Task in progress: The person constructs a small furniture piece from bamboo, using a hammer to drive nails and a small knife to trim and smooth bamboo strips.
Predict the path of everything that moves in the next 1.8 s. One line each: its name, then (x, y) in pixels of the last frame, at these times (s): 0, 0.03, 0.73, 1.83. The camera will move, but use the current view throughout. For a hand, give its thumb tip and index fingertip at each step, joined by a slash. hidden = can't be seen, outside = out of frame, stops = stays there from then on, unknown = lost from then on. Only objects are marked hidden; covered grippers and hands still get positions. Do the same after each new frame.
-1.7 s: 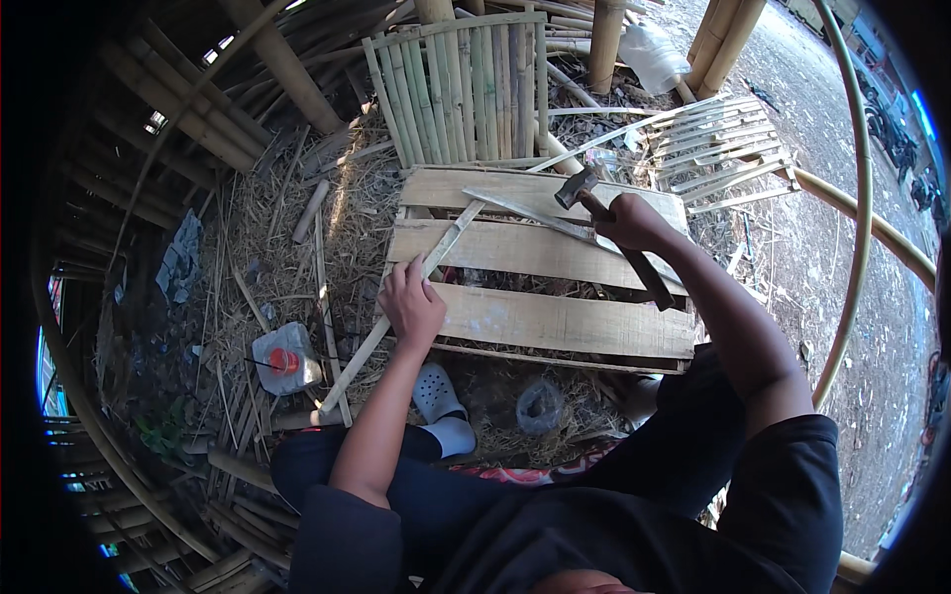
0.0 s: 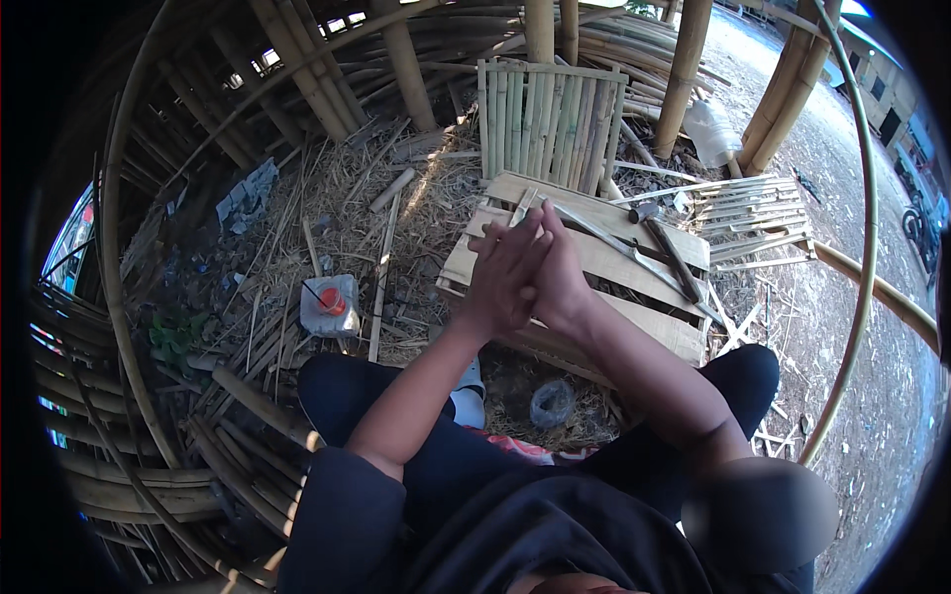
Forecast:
left hand: (536, 270)/(542, 218) (522, 255)/(526, 212) (249, 383)/(248, 346) (346, 470)/(331, 468)
right hand: (561, 206)/(514, 228) (549, 197)/(498, 215) (390, 275)/(403, 280) (316, 450)/(309, 435)

